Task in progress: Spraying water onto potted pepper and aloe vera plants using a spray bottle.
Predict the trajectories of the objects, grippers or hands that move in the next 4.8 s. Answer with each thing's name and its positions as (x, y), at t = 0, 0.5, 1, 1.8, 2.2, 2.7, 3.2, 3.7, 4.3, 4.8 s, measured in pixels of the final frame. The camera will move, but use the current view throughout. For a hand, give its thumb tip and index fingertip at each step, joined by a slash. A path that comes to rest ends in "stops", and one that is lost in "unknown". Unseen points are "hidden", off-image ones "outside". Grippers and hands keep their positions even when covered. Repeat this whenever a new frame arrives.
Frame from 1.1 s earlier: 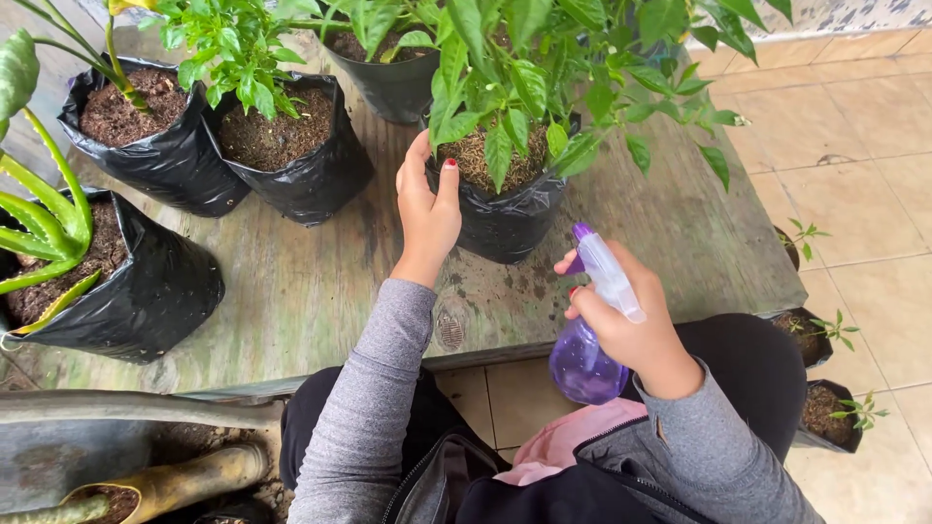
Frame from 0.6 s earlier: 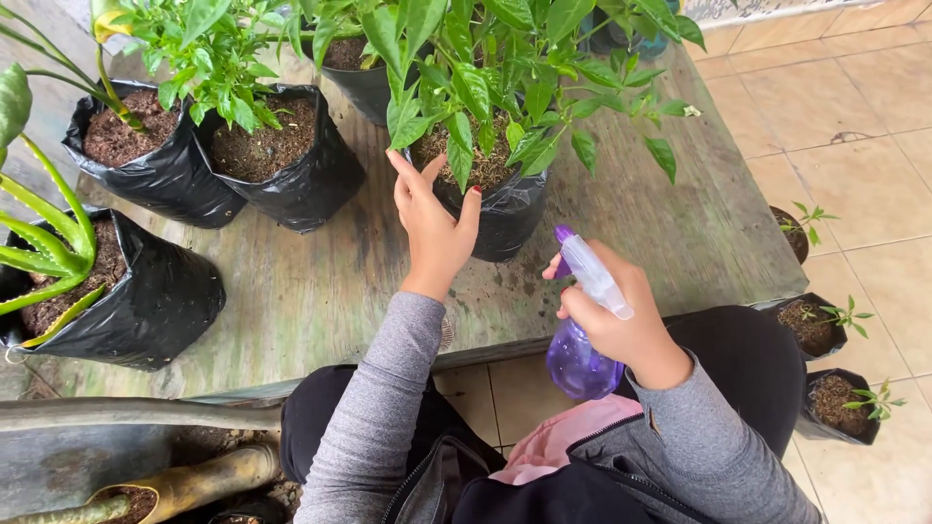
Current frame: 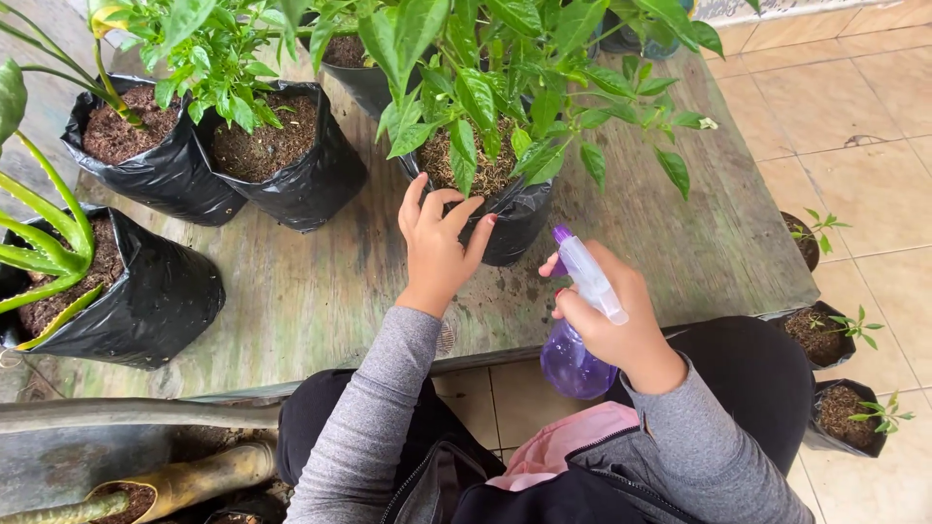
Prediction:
purple spray bottle: (581, 323) (587, 320) (735, 291) (514, 327) (507, 332) (515, 326) (536, 307) (558, 285) (609, 297) (720, 276)
large pepper plant in black grow bag: (478, 154) (472, 162) (478, 163) (480, 162) (484, 173) (483, 175) (476, 165) (473, 168) stops
left hand: (487, 219)/(477, 200) (484, 229)/(479, 211) (484, 231)/(479, 212) (387, 136)/(409, 126) (405, 143)/(427, 139) (410, 154)/(429, 146) (395, 166)/(425, 158) (394, 201)/(420, 185) (416, 225)/(405, 194) (431, 231)/(408, 193)
right hand: (567, 292)/(553, 262) (586, 288)/(576, 238) (768, 278)/(748, 228) (522, 300)/(537, 227) (515, 313)/(509, 248) (530, 298)/(533, 233) (556, 274)/(539, 211) (582, 241)/(552, 211) (610, 264)/(595, 207) (736, 249)/(731, 152)

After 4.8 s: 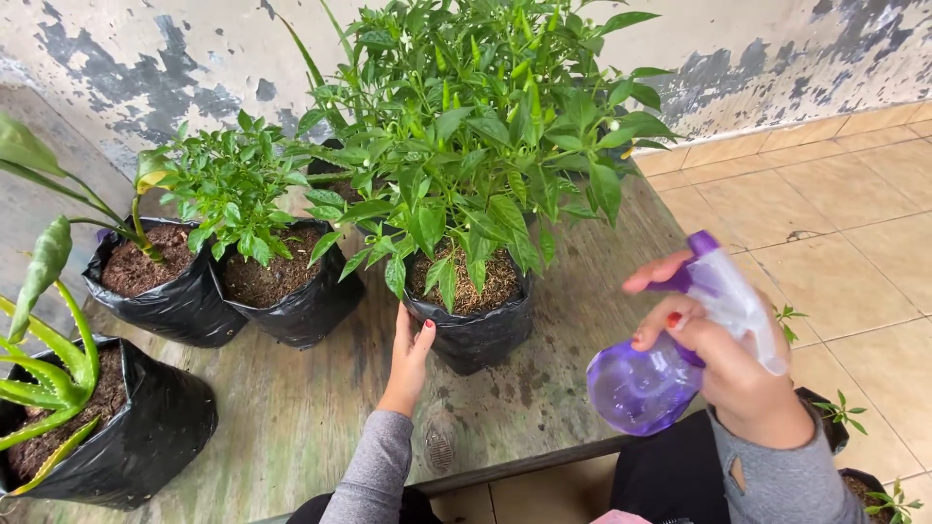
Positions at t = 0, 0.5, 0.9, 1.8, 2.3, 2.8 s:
purple spray bottle: (677, 349) (594, 391) (579, 365) (559, 389) (564, 394) (569, 376)
right hand: (685, 327)/(667, 252) (579, 358)/(561, 325) (571, 342)/(549, 302) (539, 359)/(525, 332) (540, 361)/(529, 342) (562, 360)/(550, 324)

